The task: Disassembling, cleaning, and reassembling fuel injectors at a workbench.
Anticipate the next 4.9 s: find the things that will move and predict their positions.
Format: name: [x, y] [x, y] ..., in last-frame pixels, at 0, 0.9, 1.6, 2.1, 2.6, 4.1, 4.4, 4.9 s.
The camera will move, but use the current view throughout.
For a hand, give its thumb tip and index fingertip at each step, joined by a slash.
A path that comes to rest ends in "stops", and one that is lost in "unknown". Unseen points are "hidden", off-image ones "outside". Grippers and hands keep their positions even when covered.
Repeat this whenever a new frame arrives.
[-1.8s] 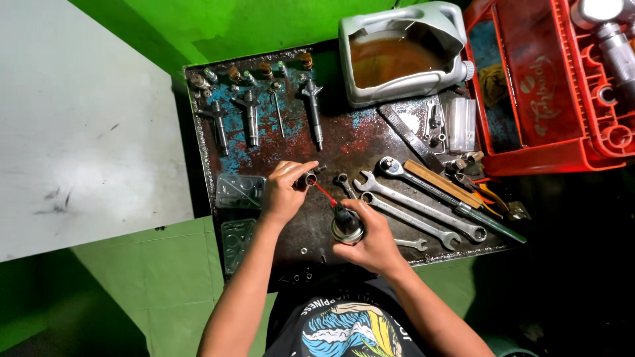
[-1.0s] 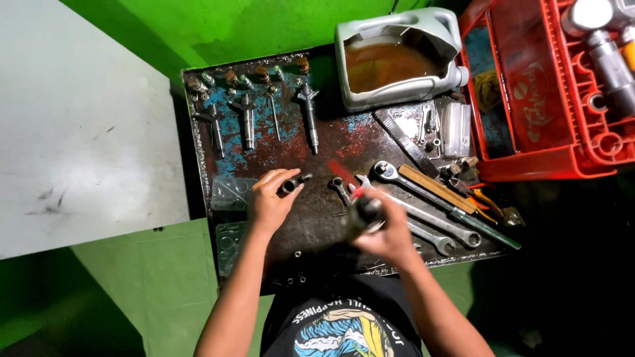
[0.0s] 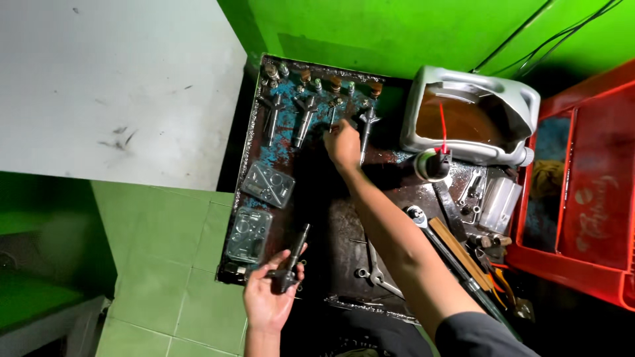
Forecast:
fuel injector body: [291, 264] [322, 243] [343, 262] [342, 241] [326, 246] [319, 251] [316, 239] [307, 225]
thin metal rod: [332, 117] hidden [469, 93] [422, 157] [358, 245] hidden hidden hidden
left hand: [269, 264]/[286, 256] [321, 228]/[326, 236] [340, 237]/[352, 239] [349, 234]/[355, 211] [331, 250]/[348, 231] [325, 256]/[335, 248] [321, 240]/[330, 233] [311, 226]/[316, 217]
right hand: [331, 134]/[331, 132] [489, 120]/[481, 115] [471, 104]/[463, 101] [464, 198]/[457, 199] [371, 247]/[371, 240] [341, 253]/[342, 248] [334, 241]/[337, 233] [322, 222]/[324, 216]

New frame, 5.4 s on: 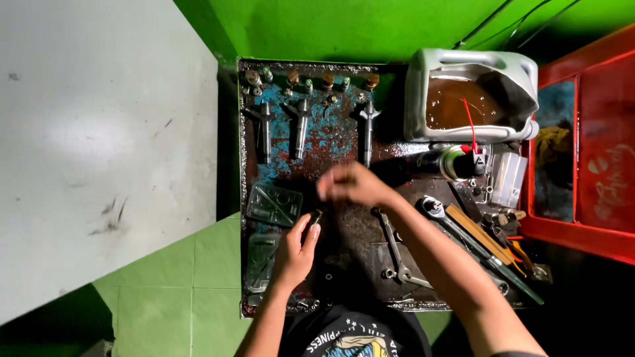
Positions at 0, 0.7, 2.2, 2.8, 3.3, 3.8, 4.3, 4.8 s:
fuel injector body: [311, 225] [296, 230] [331, 233] [334, 239] [329, 247] [314, 247] [308, 241] [314, 245]
left hand: [316, 226]/[312, 217] [302, 231]/[305, 229] [339, 235]/[340, 232] [343, 244]/[341, 231] [334, 251]/[339, 235] [319, 254]/[319, 238] [312, 249]/[314, 233] [318, 252]/[320, 236]
right hand: [324, 193]/[324, 190] [369, 176]/[366, 170] [517, 96]/[514, 98] [353, 228]/[351, 225] [345, 241]/[340, 231] [331, 114]/[324, 109] [334, 117]/[330, 114] [325, 113]/[331, 114]

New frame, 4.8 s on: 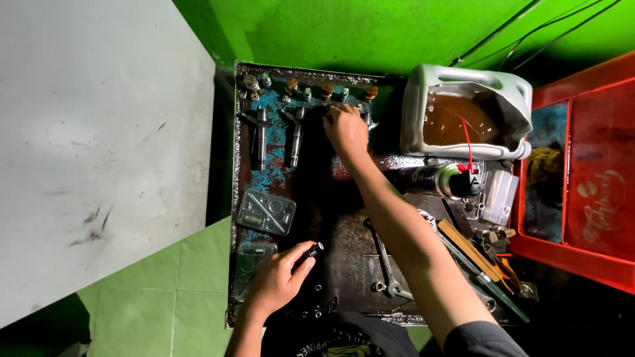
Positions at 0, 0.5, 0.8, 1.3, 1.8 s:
fuel injector body: [308, 254] [309, 254] [323, 250] [333, 249] [330, 242]
small metal injector part: hidden [335, 167] [341, 178] [352, 199] [364, 221]
left hand: [312, 261]/[314, 244] [314, 260]/[315, 245] [329, 255]/[330, 241] [339, 256]/[339, 241] [337, 248]/[342, 227]
right hand: [325, 119]/[331, 121] [347, 163]/[344, 160] [485, 116]/[485, 108] [468, 105]/[465, 102] [367, 229]/[365, 222]

